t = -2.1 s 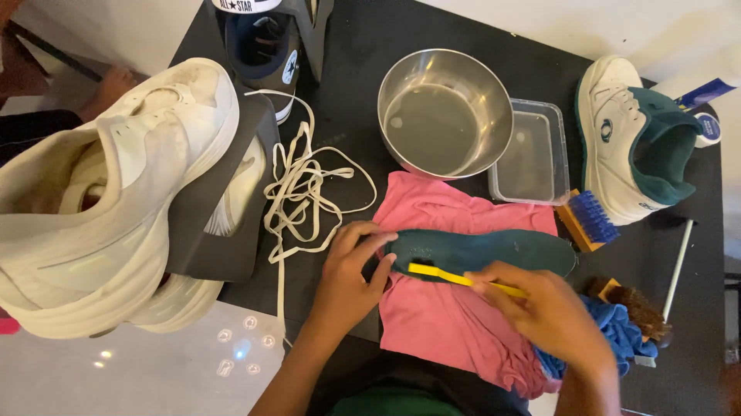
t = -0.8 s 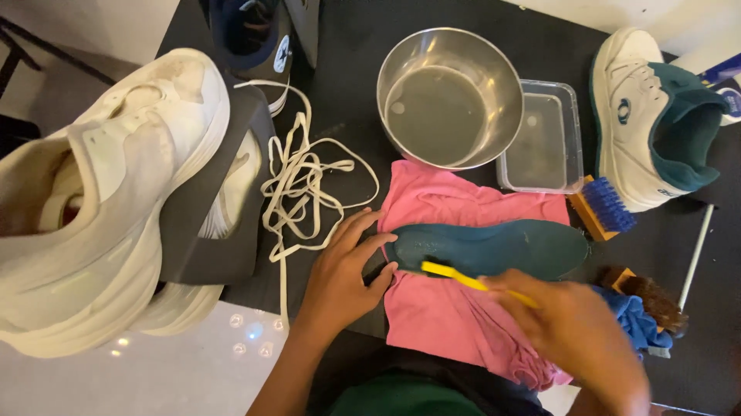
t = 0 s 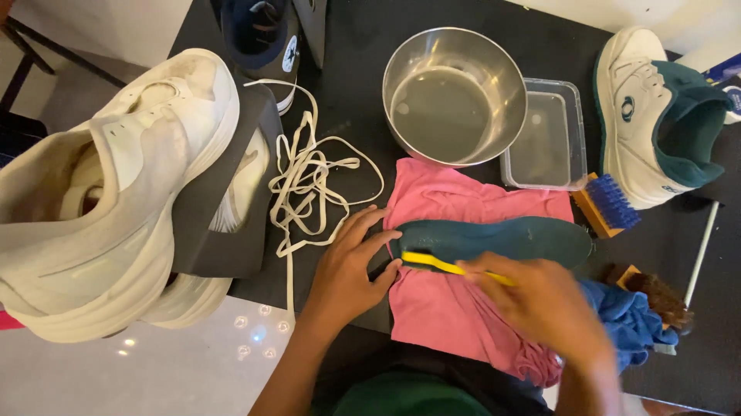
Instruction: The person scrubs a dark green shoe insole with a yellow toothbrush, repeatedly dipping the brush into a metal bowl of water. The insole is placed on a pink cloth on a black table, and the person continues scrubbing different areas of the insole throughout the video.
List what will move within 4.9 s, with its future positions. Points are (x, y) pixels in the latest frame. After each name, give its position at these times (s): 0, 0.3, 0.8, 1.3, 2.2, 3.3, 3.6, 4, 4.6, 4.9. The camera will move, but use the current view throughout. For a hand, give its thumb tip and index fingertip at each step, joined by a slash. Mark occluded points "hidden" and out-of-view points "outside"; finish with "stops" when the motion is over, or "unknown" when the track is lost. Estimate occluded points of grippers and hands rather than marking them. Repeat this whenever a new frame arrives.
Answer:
yellow toothbrush: (459, 269) (466, 274) (458, 276) (476, 270) (461, 282) (501, 277) (480, 256) (487, 244) (458, 232) (456, 232)
left hand: (395, 259)/(400, 233) (394, 259)/(400, 234) (397, 258)/(401, 235) (398, 260)/(401, 231) (401, 264)/(399, 233) (402, 264)/(401, 232) (403, 263)/(400, 233) (412, 252)/(401, 228) stops
right hand: (472, 280)/(464, 274) (478, 284)/(473, 279) (474, 287)/(472, 283) (490, 279)/(486, 267) (474, 296)/(468, 280) (518, 293)/(506, 279) (500, 264)/(495, 257) (497, 244)/(492, 247) (474, 231)/(469, 225) (471, 233)/(467, 231)

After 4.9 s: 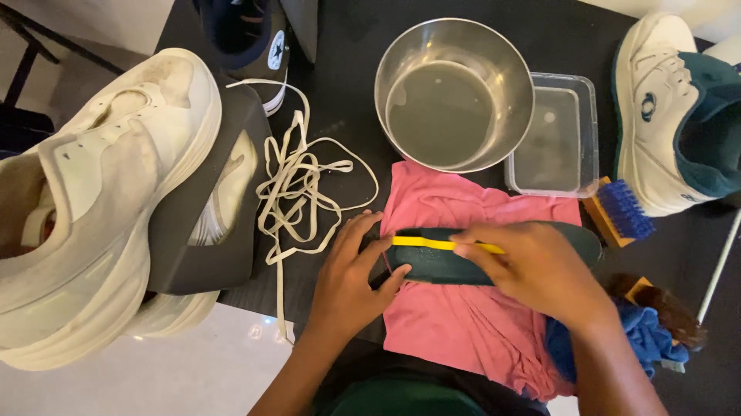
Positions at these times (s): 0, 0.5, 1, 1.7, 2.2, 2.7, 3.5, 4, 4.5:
yellow toothbrush: (449, 245) (475, 265) (449, 257) (466, 261) (456, 266) (476, 269) (514, 266) (492, 281) (529, 191)
left hand: (405, 265)/(392, 239) (413, 276)/(394, 241) (414, 279)/(395, 241) (411, 280)/(394, 241) (409, 280)/(396, 242) (409, 280)/(395, 244) (409, 280)/(399, 245) (413, 279)/(403, 243) (426, 259)/(416, 213)
right hand: (464, 248)/(461, 243) (483, 268)/(477, 265) (465, 265)/(461, 263) (479, 268)/(477, 270) (470, 275)/(466, 268) (496, 274)/(489, 278) (521, 270)/(518, 281) (496, 275)/(512, 298) (543, 224)/(555, 210)

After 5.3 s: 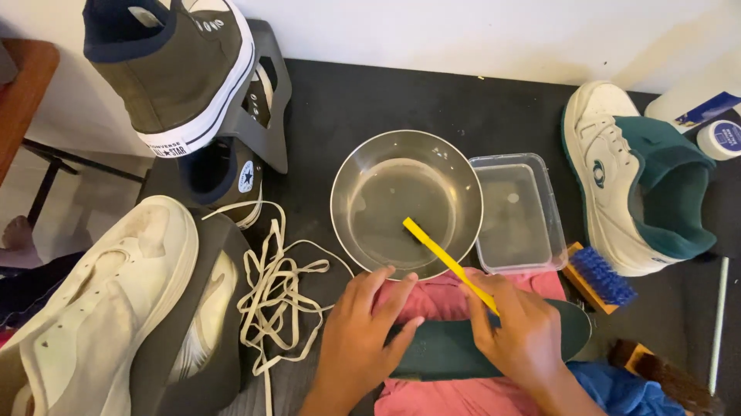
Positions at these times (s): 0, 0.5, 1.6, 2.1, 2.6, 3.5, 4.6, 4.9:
yellow toothbrush: (452, 265) (459, 258) (496, 362) (475, 363) (458, 367) (469, 380) (436, 401) (476, 381)
left hand: (418, 315)/(411, 279) (415, 312)/(412, 277) (400, 383)/(388, 334) (402, 382)/(385, 330) (400, 381)/(384, 329) (403, 388)/(384, 334) stops
right hand: (468, 290)/(472, 276) (488, 291)/(489, 276) (511, 375)/(513, 364) (494, 379)/(483, 373) (480, 381)/(475, 377) (486, 392)/(485, 392) (453, 415)/(450, 411) (487, 396)/(482, 391)

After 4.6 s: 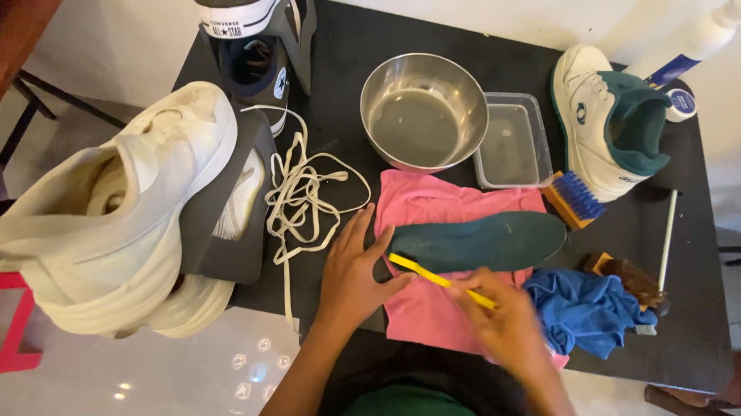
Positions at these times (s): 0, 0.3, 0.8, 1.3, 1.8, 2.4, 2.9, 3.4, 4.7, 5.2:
yellow toothbrush: (442, 281) (474, 271) (438, 266) (468, 276) (444, 277) (442, 275) (468, 265) (440, 259) (452, 253) (451, 265)
right hand: (457, 290)/(453, 289) (484, 280)/(479, 279) (455, 278)/(453, 279) (475, 284)/(470, 282) (466, 293)/(457, 285) (461, 284)/(459, 288) (478, 273)/(478, 271) (458, 270)/(457, 266) (461, 252)/(467, 264) (459, 269)/(464, 272)

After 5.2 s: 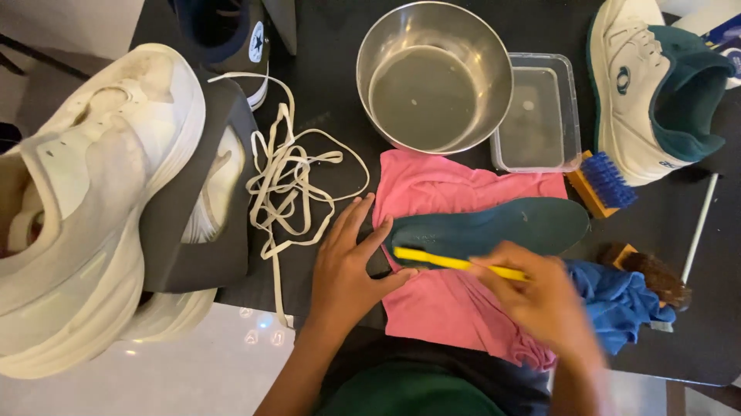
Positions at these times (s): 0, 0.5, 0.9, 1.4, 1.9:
yellow toothbrush: (460, 265) (482, 263) (478, 252) (517, 230) (560, 247)
dark green insole: (487, 233) (489, 234) (492, 236) (491, 245) (513, 252)
left hand: (413, 269)/(394, 223) (411, 270)/(395, 223) (414, 272)/(395, 222) (418, 286)/(394, 226) (434, 271)/(412, 262)
right hand: (469, 271)/(473, 273) (502, 266)/(497, 269) (489, 257)/(485, 257) (530, 242)/(531, 237) (578, 268)/(575, 272)

